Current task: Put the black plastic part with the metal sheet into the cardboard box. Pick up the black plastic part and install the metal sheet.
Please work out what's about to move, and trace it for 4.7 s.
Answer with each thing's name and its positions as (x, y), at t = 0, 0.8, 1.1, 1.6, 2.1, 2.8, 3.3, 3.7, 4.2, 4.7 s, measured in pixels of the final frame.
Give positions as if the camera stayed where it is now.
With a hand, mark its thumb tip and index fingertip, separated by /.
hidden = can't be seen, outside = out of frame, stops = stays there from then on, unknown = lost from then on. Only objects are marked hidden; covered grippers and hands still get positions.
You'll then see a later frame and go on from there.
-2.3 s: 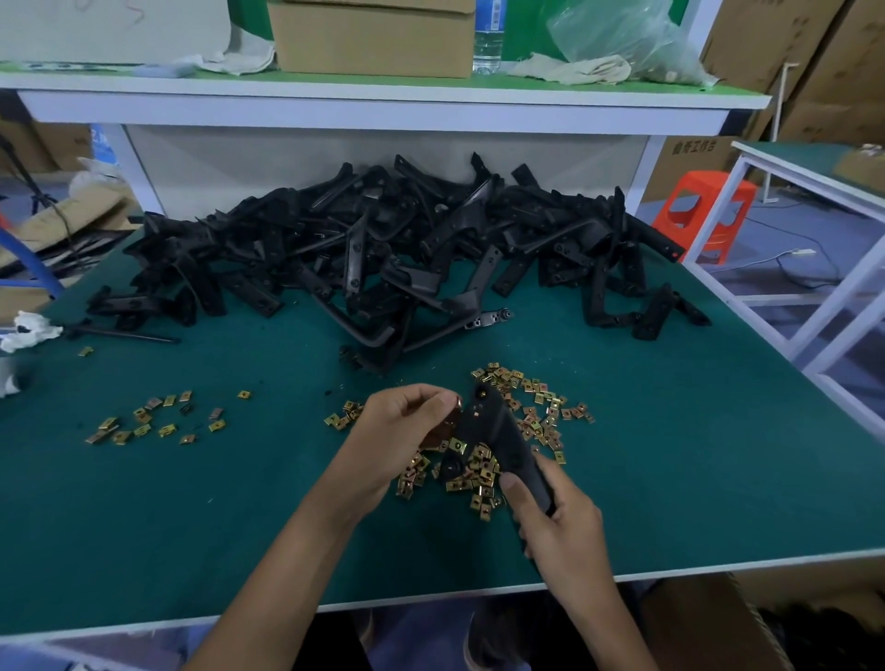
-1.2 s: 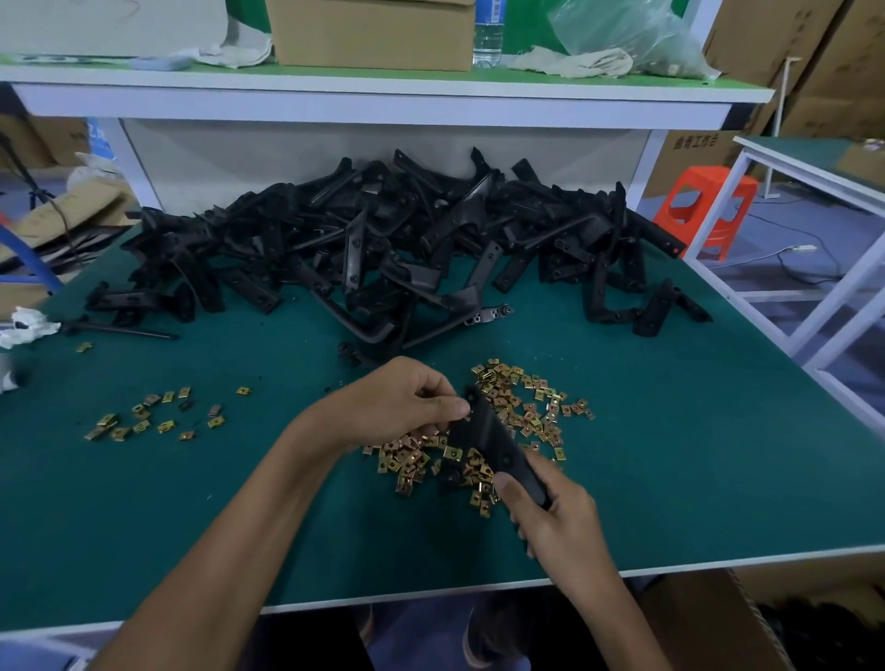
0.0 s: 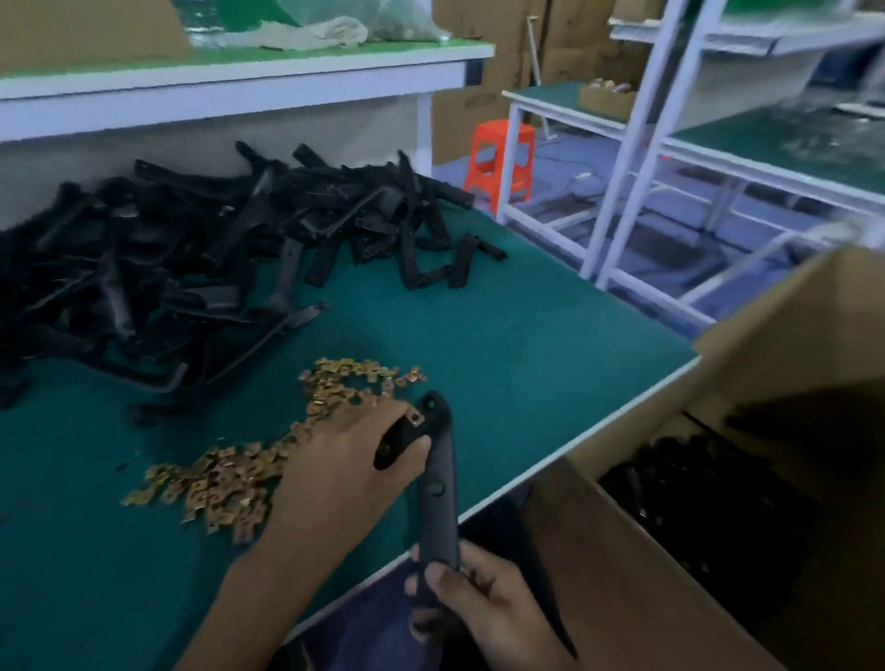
black L-shaped plastic part: (268, 336) (268, 336) (268, 336) (213, 294) (431, 365) (398, 380) (343, 408) stops
small brass metal clip: hidden hidden hidden hidden hidden (296, 379) (230, 402) (244, 416) (241, 409) (267, 416)
left hand: (423, 444)/(407, 433) (412, 457)/(414, 422) (240, 403)/(224, 378) (206, 320)/(188, 325) (383, 493)/(401, 451) (295, 382)/(288, 386) (226, 414)/(231, 402) (243, 415)/(254, 420) (231, 415)/(239, 403) (266, 419)/(267, 410)
right hand: (431, 568)/(417, 561) (565, 480)/(565, 464) (399, 441)/(390, 426) (390, 444)/(380, 440) (431, 395)/(412, 404) (404, 409)/(388, 403) (352, 440)/(339, 432) (356, 444)/(343, 437) (356, 443)/(342, 435) (356, 445)/(346, 451)

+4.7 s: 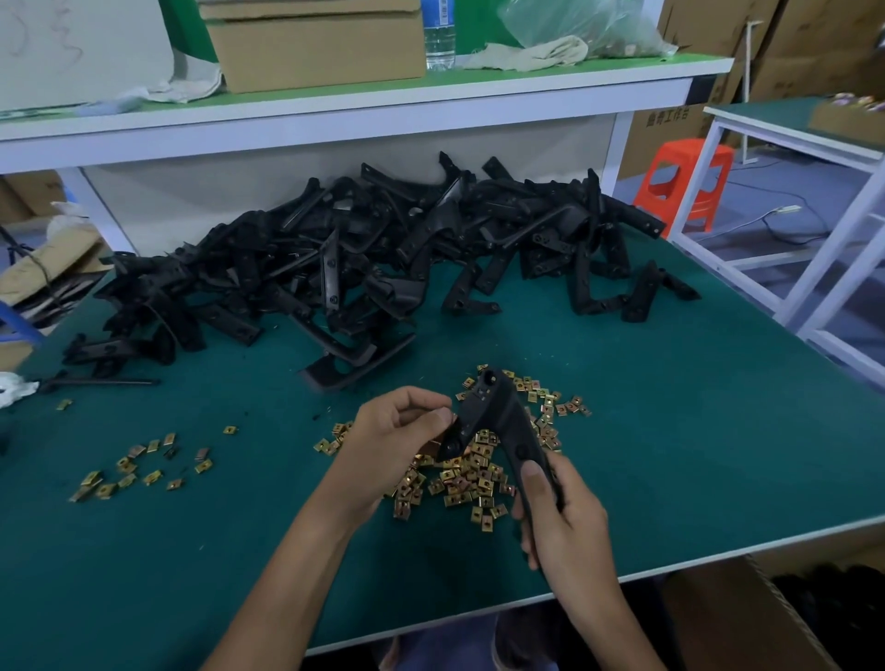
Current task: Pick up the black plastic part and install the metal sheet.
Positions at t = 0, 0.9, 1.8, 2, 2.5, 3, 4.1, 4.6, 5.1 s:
black L-shaped plastic part: (514, 429) (514, 431) (537, 421) (535, 422) (535, 423) (517, 391) (495, 407) (500, 411) (485, 439)
small brass metal clip: (451, 412) (462, 427) (485, 408) (482, 410) (482, 410) (468, 370) (450, 377) (451, 396) (440, 453)
small brass metal clip: hidden hidden (427, 442) (419, 423) (414, 414) (462, 434) (469, 467) (433, 441) (435, 405)
left hand: (449, 415)/(453, 407) (474, 431)/(473, 423) (423, 441)/(429, 443) (409, 423)/(426, 413) (400, 418)/(415, 411) (454, 438)/(460, 433) (471, 476)/(474, 457) (434, 449)/(437, 434) (428, 407)/(438, 396)
right hand: (528, 466)/(512, 468) (524, 462)/(517, 474) (544, 457)/(533, 456) (542, 457)/(530, 454) (541, 457)/(529, 454) (484, 453)/(503, 443) (471, 469)/(485, 453) (491, 452)/(498, 450) (497, 466)/(500, 473)

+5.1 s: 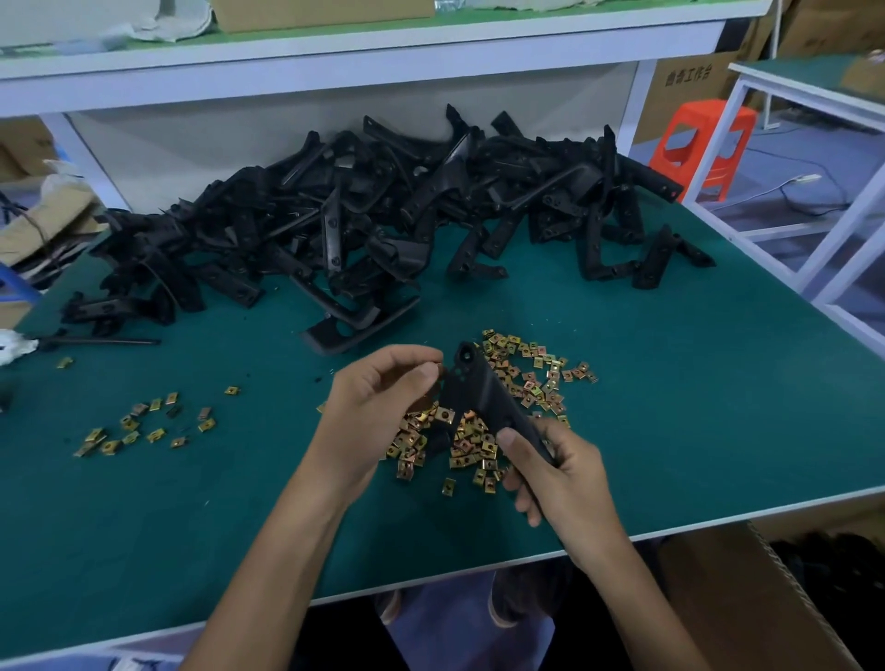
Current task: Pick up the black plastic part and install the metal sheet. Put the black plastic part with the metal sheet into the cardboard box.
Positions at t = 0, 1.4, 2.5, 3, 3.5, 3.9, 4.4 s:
black L-shaped plastic part: (491, 401) (476, 422) (514, 395) (661, 525) hidden hidden hidden
small brass metal clip: (444, 415) (429, 441) (464, 386) (619, 457) hidden hidden hidden
small brass metal clip: (440, 367) (439, 387) (490, 350) (668, 446) hidden hidden hidden
left hand: (433, 368)/(443, 357) (441, 394)/(448, 360) (481, 397)/(480, 350) (642, 488)/(652, 434) (588, 471)/(607, 444) (341, 368)/(333, 347) (317, 345)/(320, 340)
right hand: (502, 428)/(505, 436) (487, 443)/(496, 460) (523, 425)/(513, 431) (634, 625)/(626, 599) (871, 612)/(870, 591) (546, 434)/(545, 410) (557, 436)/(551, 417)

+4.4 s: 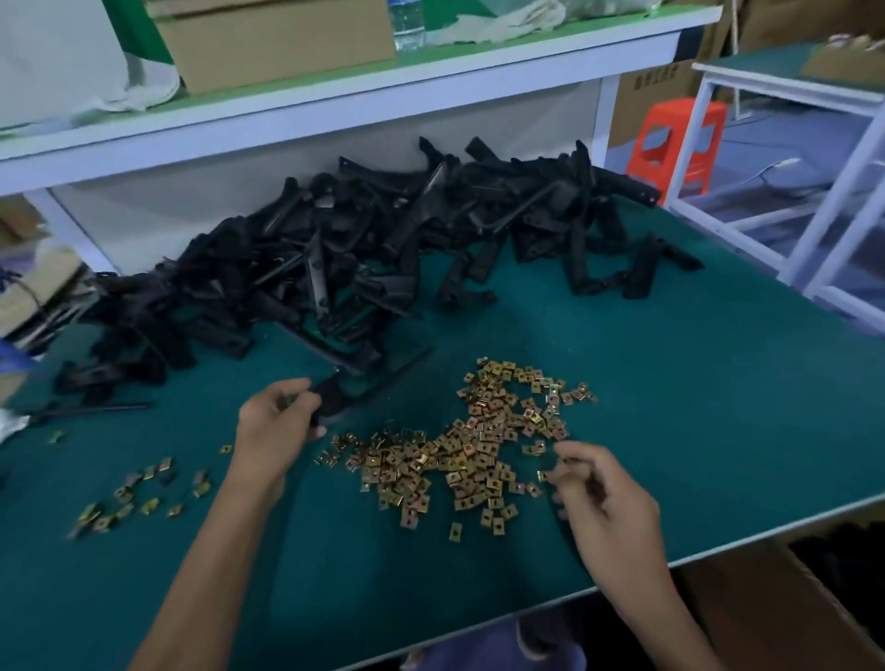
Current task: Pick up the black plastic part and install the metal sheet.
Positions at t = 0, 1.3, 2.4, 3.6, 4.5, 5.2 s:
black L-shaped plastic part: (359, 393) (502, 434) (486, 465) (481, 471) (483, 466) (502, 440)
small brass metal clip: hidden hidden (411, 413) (426, 437) (434, 438) (459, 403)
left hand: (308, 395)/(311, 389) (440, 525)/(437, 535) (404, 419)/(419, 402) (421, 432)/(438, 421) (444, 452)/(435, 431) (512, 526)/(503, 506)
right hand: (560, 468)/(552, 450) (553, 468)/(550, 453) (540, 484)/(537, 477) (533, 480)/(537, 479) (536, 477)/(539, 478) (552, 462)/(553, 461)

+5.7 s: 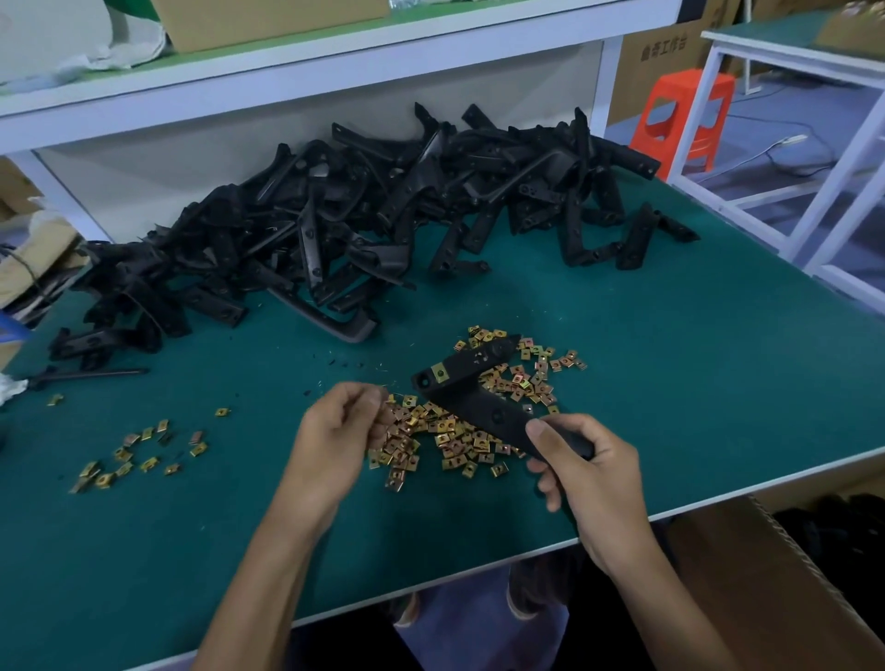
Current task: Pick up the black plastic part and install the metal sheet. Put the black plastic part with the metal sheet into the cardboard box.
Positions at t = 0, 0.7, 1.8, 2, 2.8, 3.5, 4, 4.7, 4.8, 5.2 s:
black L-shaped plastic part: (483, 408) (469, 434) (472, 436) (471, 435) outside hidden hidden hidden hidden hidden
black L-shaped plastic part: (329, 324) (329, 324) (329, 324) (329, 324) (329, 324) (329, 324) (318, 310) (503, 423) (569, 397) (576, 393)
small brass metal clip: (440, 372) hidden hidden (412, 408) outside hidden hidden hidden hidden hidden
small brass metal clip: (383, 396) (436, 367) (449, 388) (448, 386) outside hidden hidden hidden hidden hidden
left hand: (369, 396)/(387, 399) (428, 364)/(442, 355) (459, 397)/(459, 369) (459, 398)/(454, 362) (621, 484)/(627, 437) (375, 382)/(377, 369) (310, 323)/(306, 311) (458, 383)/(484, 369) (483, 383)/(499, 370) (520, 404)/(513, 409)
right hand: (534, 425)/(533, 423) (520, 442)/(519, 439) (516, 440)/(520, 440) (516, 438)/(520, 440) outside (528, 440)/(520, 429) (542, 451)/(540, 442) (516, 451)/(562, 483) (563, 414)/(583, 464) (571, 416)/(581, 460)

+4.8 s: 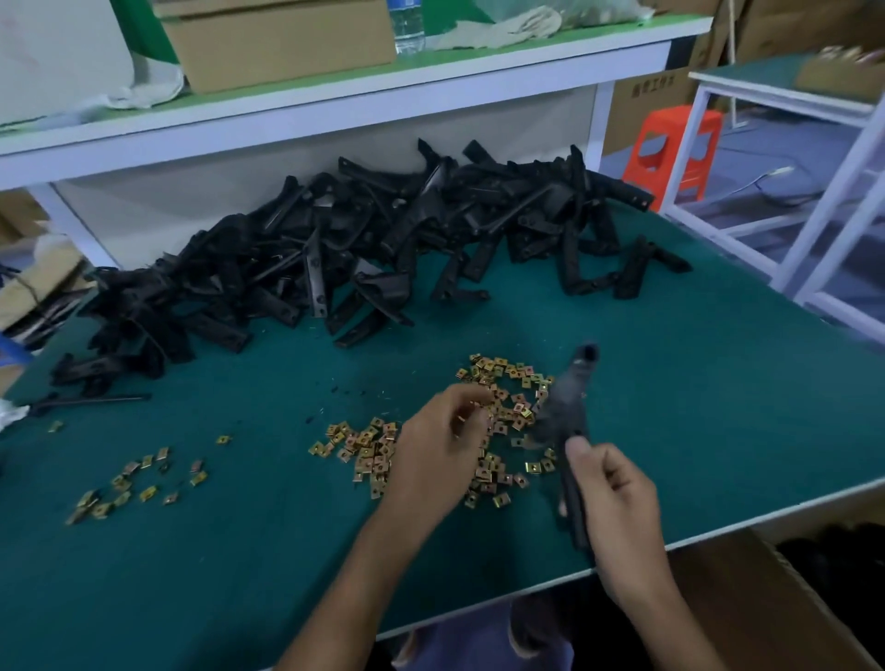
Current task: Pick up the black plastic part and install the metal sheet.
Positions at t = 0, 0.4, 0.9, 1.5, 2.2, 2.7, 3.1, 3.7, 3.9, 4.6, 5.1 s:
black L-shaped plastic part: (570, 429) (576, 425) (529, 434) (530, 435) (515, 437) (514, 439) (517, 439) (502, 446) (514, 438) (517, 437) (568, 420)
small brass metal clip: hidden hidden (459, 408) (460, 417) (456, 424) (455, 426) (454, 429) (456, 444) (462, 434) (462, 445) (535, 403)
left hand: (485, 413)/(500, 399) (521, 434)/(514, 438) (453, 417)/(462, 397) (457, 427)/(465, 401) (450, 436)/(461, 412) (451, 438)/(463, 415) (451, 442)/(463, 416) (458, 457)/(464, 426) (464, 445)/(462, 426) (481, 449)/(460, 444) (503, 427)/(510, 442)
right hand: (564, 445)/(585, 495) (572, 446)/(582, 491) (535, 460)/(568, 499) (533, 460)/(565, 498) (523, 464)/(565, 502) (521, 465)/(567, 503) (522, 467)/(573, 501) (514, 471)/(557, 507) (525, 467)/(564, 501) (523, 465)/(561, 504) (567, 445)/(587, 497)

